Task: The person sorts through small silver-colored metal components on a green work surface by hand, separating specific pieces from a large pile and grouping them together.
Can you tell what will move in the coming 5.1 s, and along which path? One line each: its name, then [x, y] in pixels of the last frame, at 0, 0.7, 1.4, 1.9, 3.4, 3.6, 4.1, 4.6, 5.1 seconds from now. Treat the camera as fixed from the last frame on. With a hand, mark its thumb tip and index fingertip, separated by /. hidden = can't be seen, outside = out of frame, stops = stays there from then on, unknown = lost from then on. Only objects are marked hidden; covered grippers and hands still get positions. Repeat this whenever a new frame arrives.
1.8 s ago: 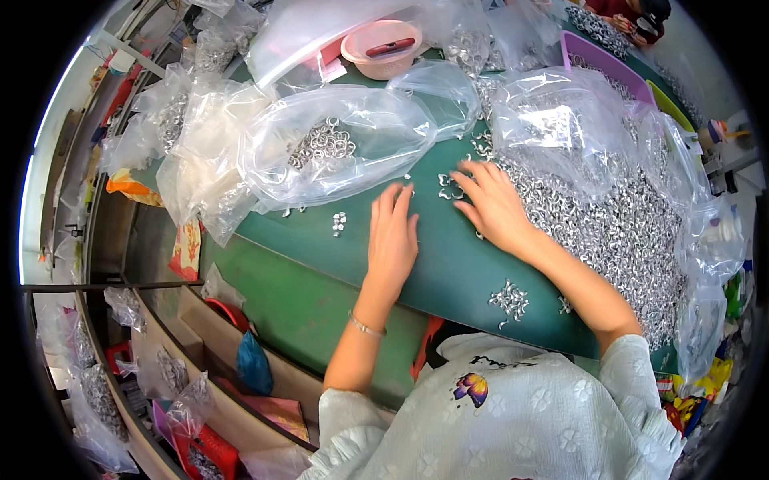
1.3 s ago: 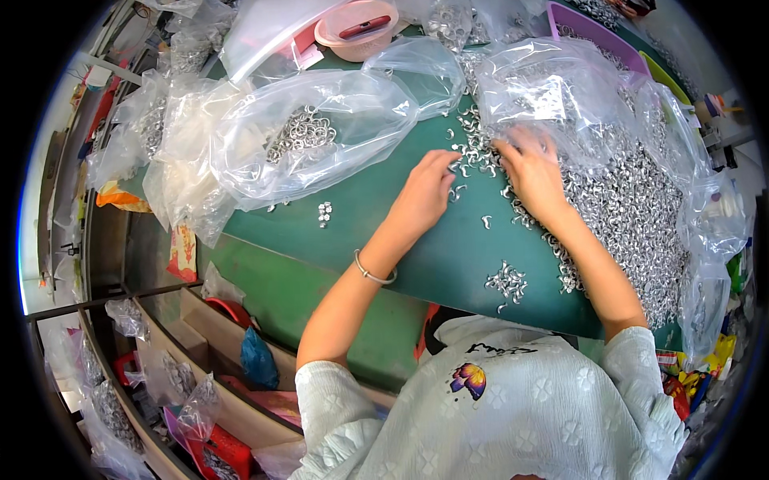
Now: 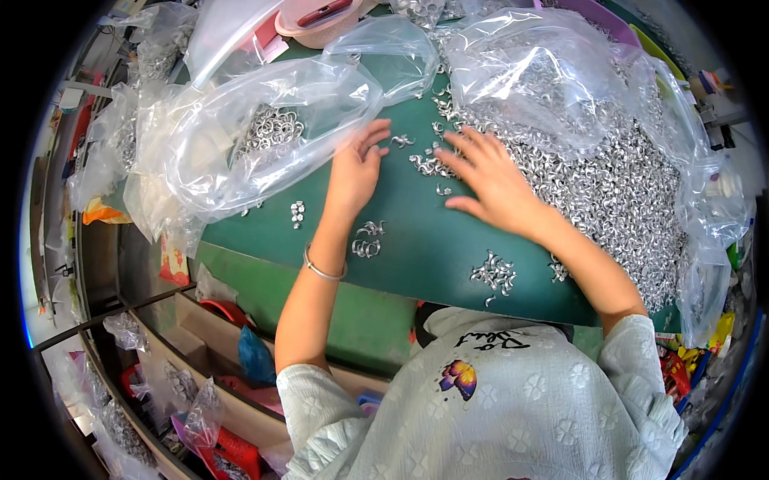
left hand: [383, 146]/[387, 120] [387, 151]/[392, 135] [397, 182]/[399, 162] [393, 167]/[397, 135] [382, 148]/[387, 126] [388, 175]/[393, 150] [396, 158]/[398, 134] [398, 196]/[398, 165] [386, 149]/[394, 121]
right hand: [454, 199]/[438, 159] [458, 208]/[439, 192] [430, 142]/[425, 118] [428, 120]/[424, 92] [465, 155]/[464, 137] [448, 200]/[440, 182] [482, 162]/[478, 141] [452, 153]/[447, 129] [422, 163]/[415, 143]

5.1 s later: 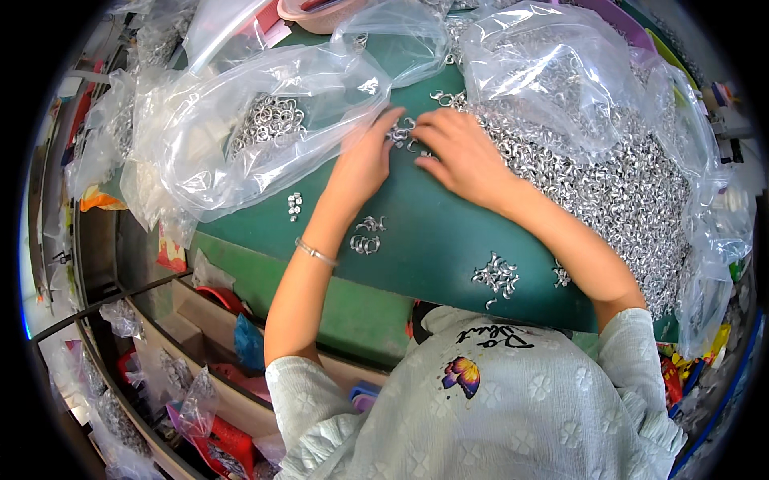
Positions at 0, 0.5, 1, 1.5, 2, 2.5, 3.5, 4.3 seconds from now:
small group of silver metal hooks: [400, 132] [388, 143] [389, 141] [390, 146] [380, 149] [383, 142] [387, 139] [385, 191]
left hand: [389, 141]/[398, 112] [365, 152]/[361, 143] [382, 158]/[381, 138] [378, 165]/[378, 142] [375, 151]/[374, 141] [374, 154]/[379, 129] [379, 157]/[389, 123] [360, 203]/[363, 178]
right hand: [426, 157]/[419, 136] [414, 138]/[403, 119] [410, 161]/[402, 148] [438, 147]/[431, 134] [390, 157]/[389, 144] [398, 155]/[396, 145] [424, 139]/[418, 123] [398, 199]/[379, 180]

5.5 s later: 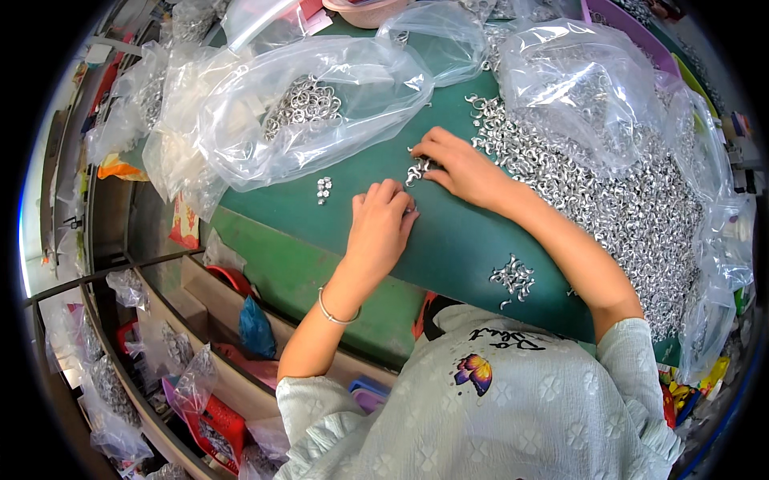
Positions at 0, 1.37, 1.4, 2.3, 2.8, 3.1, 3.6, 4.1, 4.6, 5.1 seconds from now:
left hand: [414, 218]/[411, 203] [481, 335]/[481, 342] [481, 333]/[480, 342] [456, 295]/[456, 289] [426, 169]/[427, 133] [417, 170]/[421, 147] [434, 164]/[434, 150] [420, 157]/[426, 144] [444, 172]/[451, 148] [422, 172]/[426, 148]
right hand: [431, 176]/[419, 153] [542, 276]/[533, 260] [541, 274]/[534, 257] [420, 201]/[422, 192] [461, 185]/[457, 153] [500, 149]/[495, 129] [484, 184]/[480, 177] [489, 171]/[484, 156] [489, 171]/[483, 153] [500, 190]/[492, 177]

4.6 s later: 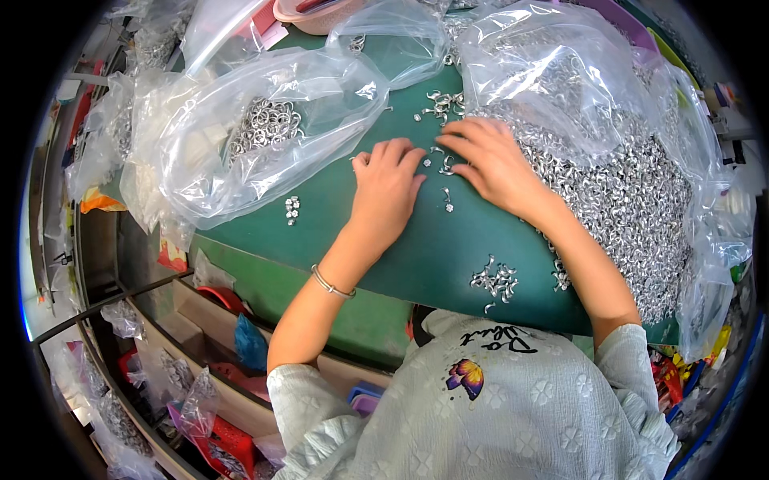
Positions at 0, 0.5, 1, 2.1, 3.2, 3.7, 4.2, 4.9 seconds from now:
few curved silver metal clips: hidden [451, 194] [453, 201] [451, 210] [444, 222] [413, 226] [414, 239] [414, 239]
left hand: [413, 177]/[417, 151] [390, 180]/[391, 154] [431, 211]/[439, 186] [439, 226]/[436, 208] [397, 218]/[396, 197] [386, 191]/[382, 180] [335, 228]/[333, 220] [331, 234]/[330, 226]
right hand: [460, 170]/[452, 153] [473, 190]/[463, 177] [484, 203]/[473, 188] [468, 228]/[444, 197] [455, 236]/[437, 210] [427, 233]/[411, 216] [394, 184]/[389, 171] [408, 168]/[407, 163]

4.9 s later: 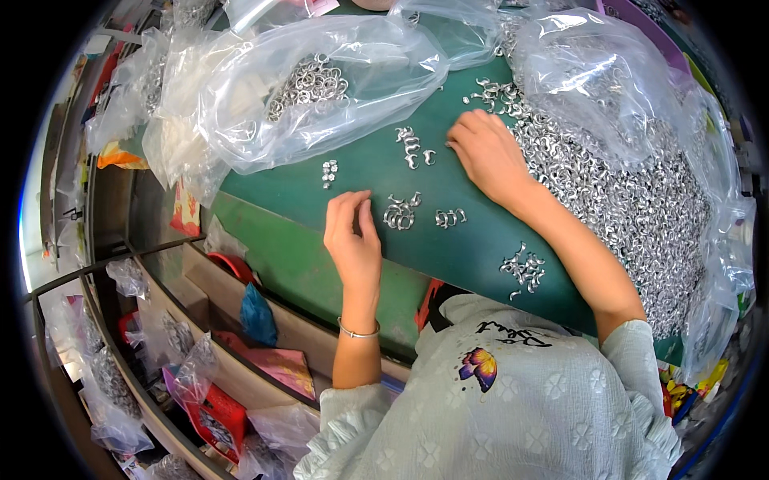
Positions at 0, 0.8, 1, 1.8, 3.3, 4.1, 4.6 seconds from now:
few curved silver metal clips: [449, 217] [421, 214] hidden hidden hidden hidden hidden
left hand: [366, 202]/[366, 193] [371, 211]/[371, 201] [371, 216]/[371, 205] [451, 170]/[462, 157] [410, 90]/[400, 91] [389, 103]/[382, 90] [376, 99]/[377, 88]
right hand: [450, 148]/[450, 143] [432, 226]/[425, 203] [438, 209]/[435, 189] [497, 177]/[491, 160] [544, 176]/[535, 155] [590, 198]/[585, 191] [623, 231]/[613, 225]

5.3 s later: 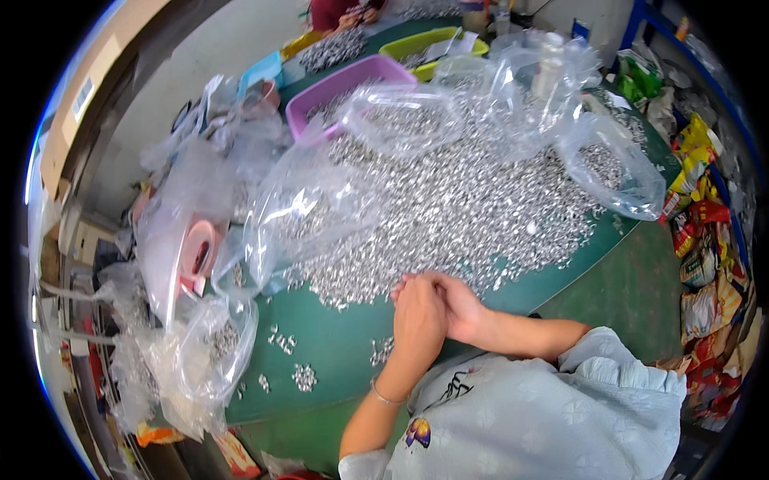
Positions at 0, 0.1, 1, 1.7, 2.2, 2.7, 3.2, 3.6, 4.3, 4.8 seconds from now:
small heap of silver metal hooks: [382, 352] [382, 352] [382, 352] [418, 381] [415, 347] [410, 309] [397, 248] [383, 152] hidden hidden
left hand: [435, 292]/[433, 281] [439, 292]/[443, 278] [390, 387]/[390, 377] [414, 364]/[434, 361] [393, 367]/[410, 369] [403, 298]/[410, 286] [388, 232]/[399, 223] [373, 137]/[379, 130] [356, 351]/[356, 338] [307, 413]/[293, 411]
right hand: [424, 273]/[408, 283] [421, 275]/[406, 285] [431, 289]/[409, 275] [444, 404]/[417, 402] [450, 290]/[438, 286] [489, 272]/[479, 268] [487, 281]/[477, 278] [487, 286]/[477, 279] [483, 280]/[474, 279] [313, 384]/[294, 375]

